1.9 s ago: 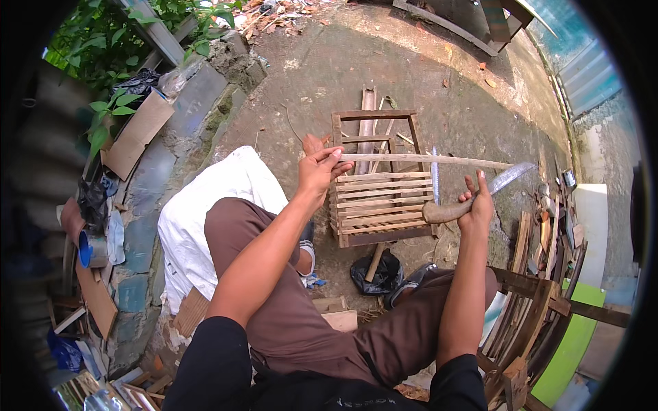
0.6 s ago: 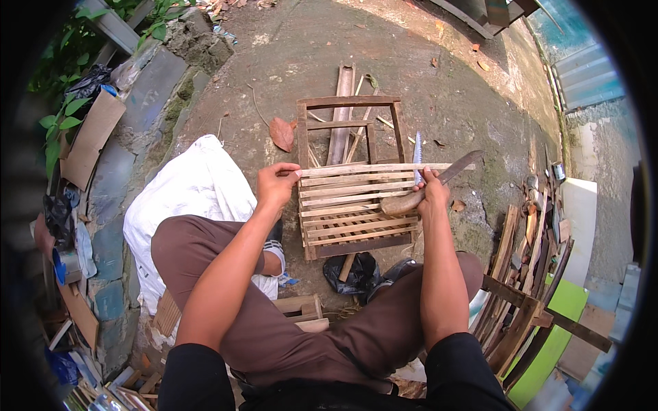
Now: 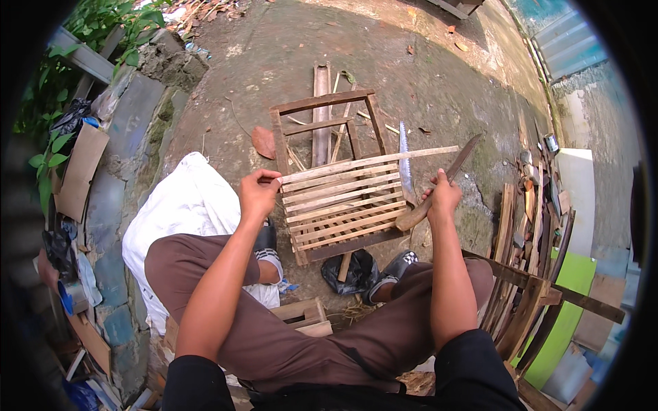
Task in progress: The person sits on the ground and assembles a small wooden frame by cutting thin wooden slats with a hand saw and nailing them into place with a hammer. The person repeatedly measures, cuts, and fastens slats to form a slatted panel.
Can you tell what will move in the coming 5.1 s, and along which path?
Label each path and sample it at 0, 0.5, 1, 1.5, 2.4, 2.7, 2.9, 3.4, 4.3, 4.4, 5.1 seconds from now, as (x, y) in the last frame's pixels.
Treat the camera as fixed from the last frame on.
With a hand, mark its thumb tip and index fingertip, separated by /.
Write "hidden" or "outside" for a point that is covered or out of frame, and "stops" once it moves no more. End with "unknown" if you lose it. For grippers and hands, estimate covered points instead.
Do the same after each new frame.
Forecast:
machete with wooden handle: (442, 185) (455, 212) (409, 234) (392, 220) (382, 252) stops
hand saw with wooden handle: (405, 167) (405, 167) (405, 167) (405, 167) (414, 188) (460, 188) (509, 193) (464, 230) (430, 251) stops
left hand: (281, 179)/(279, 177) (276, 176)/(274, 173) (274, 174)/(278, 171) (297, 207)/(274, 178) (321, 212)/(295, 174) (334, 202)/(305, 167) (339, 199)/(312, 164) unknown
right hand: (440, 168)/(437, 176) (447, 195)/(444, 205) (398, 240)/(402, 243) (386, 230)/(396, 224) (400, 219)/(408, 213) (454, 200)/(454, 207) (497, 200)/(496, 206) (465, 247)/(451, 265) (438, 289)/(428, 295) (437, 290)/(429, 294) (437, 290)/(425, 304)

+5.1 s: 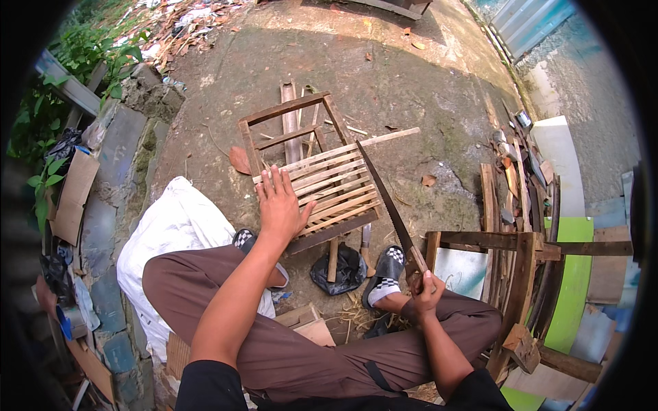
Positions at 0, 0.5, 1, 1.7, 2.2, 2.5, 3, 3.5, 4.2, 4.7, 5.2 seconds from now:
long thin wooden slat: (337, 151) (336, 151) (335, 152) (338, 151) (336, 153) (337, 153) (338, 154) (337, 153) (335, 154) (339, 152) (372, 197)
hand saw with wooden handle: (396, 216) (394, 214) (388, 205) (384, 198) (392, 213) (392, 212) (391, 212) (388, 207) (411, 184) (466, 150) (463, 223)
right hand: (427, 271)/(418, 288) (424, 271)/(418, 279) (421, 259)/(412, 275) (415, 250)/(408, 268) (422, 268)/(414, 285) (421, 267)/(413, 285) (420, 267)/(412, 284) (419, 263)/(410, 277) (437, 242)/(423, 260) (479, 222)/(449, 238) (464, 284)/(439, 299)

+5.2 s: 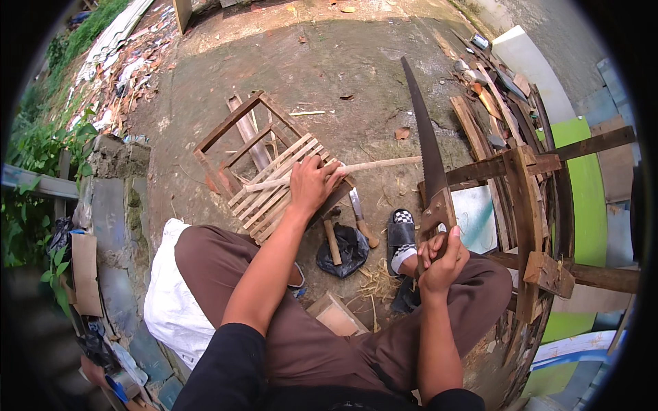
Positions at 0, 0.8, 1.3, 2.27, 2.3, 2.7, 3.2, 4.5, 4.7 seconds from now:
hand saw with wooden handle: (432, 164) (379, 206) (370, 203) (366, 202) (366, 203) (371, 186) (367, 203) (367, 208) (368, 211)
right hand: (459, 227)/(438, 251) (397, 256)/(386, 274) (388, 256)/(379, 273) (380, 257)/(372, 273) (379, 255)/(372, 271) (382, 235)/(376, 254) (381, 254)/(373, 269) (381, 263)/(374, 278) (381, 266)/(374, 280)

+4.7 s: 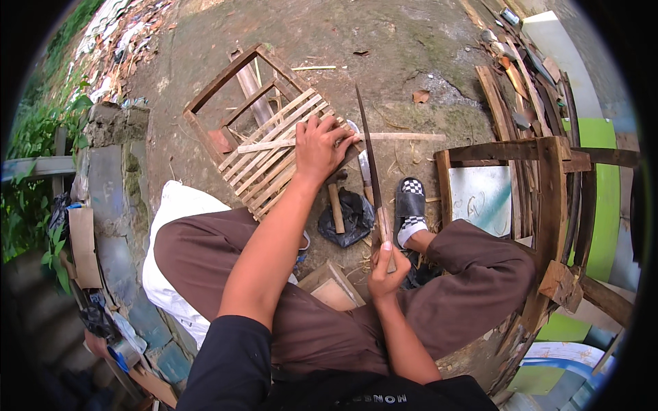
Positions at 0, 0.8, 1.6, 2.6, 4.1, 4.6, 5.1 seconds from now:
hand saw with wooden handle: (374, 180) (373, 164) (370, 149) (373, 155) (370, 139) (373, 175) (379, 210)
right hand: (384, 244)/(376, 258) (381, 228)/(374, 241) (380, 216)/(371, 229) (376, 214)/(375, 227) (376, 190)/(376, 209) (375, 237)/(374, 252) (377, 270)/(375, 279)

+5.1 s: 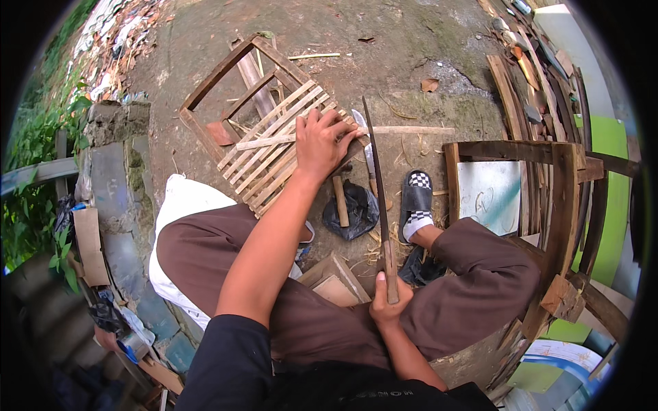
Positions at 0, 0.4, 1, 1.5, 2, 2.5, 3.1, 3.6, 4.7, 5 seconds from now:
hand saw with wooden handle: (382, 206) (383, 210) (370, 132) (378, 187) (382, 218) (383, 176) (380, 169) (378, 173) (385, 180) (396, 175)
right hand: (380, 268)/(377, 277) (379, 272)/(377, 279) (371, 192)/(373, 211) (379, 254)/(379, 267) (380, 282)/(377, 287) (383, 242)/(382, 257) (381, 234)/(380, 247) (382, 239)/(382, 253) (394, 249)/(392, 266) (405, 247)/(403, 264)

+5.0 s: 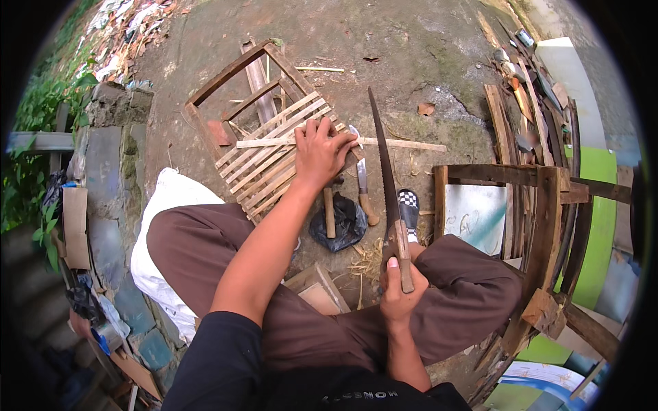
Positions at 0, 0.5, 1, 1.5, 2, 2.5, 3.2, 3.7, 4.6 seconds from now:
hand saw with wooden handle: (390, 191) (383, 213) (374, 156) (378, 178) (383, 215) (387, 104) (382, 210) (379, 134) (375, 164)
right hand: (392, 260)/(389, 277) (386, 283)/(385, 298) (381, 206)/(378, 225) (383, 238)/(382, 257) (385, 289)/(383, 307) (392, 151)/(387, 169) (384, 281)/(383, 299) (387, 179)/(386, 199) (379, 217)/(380, 239)

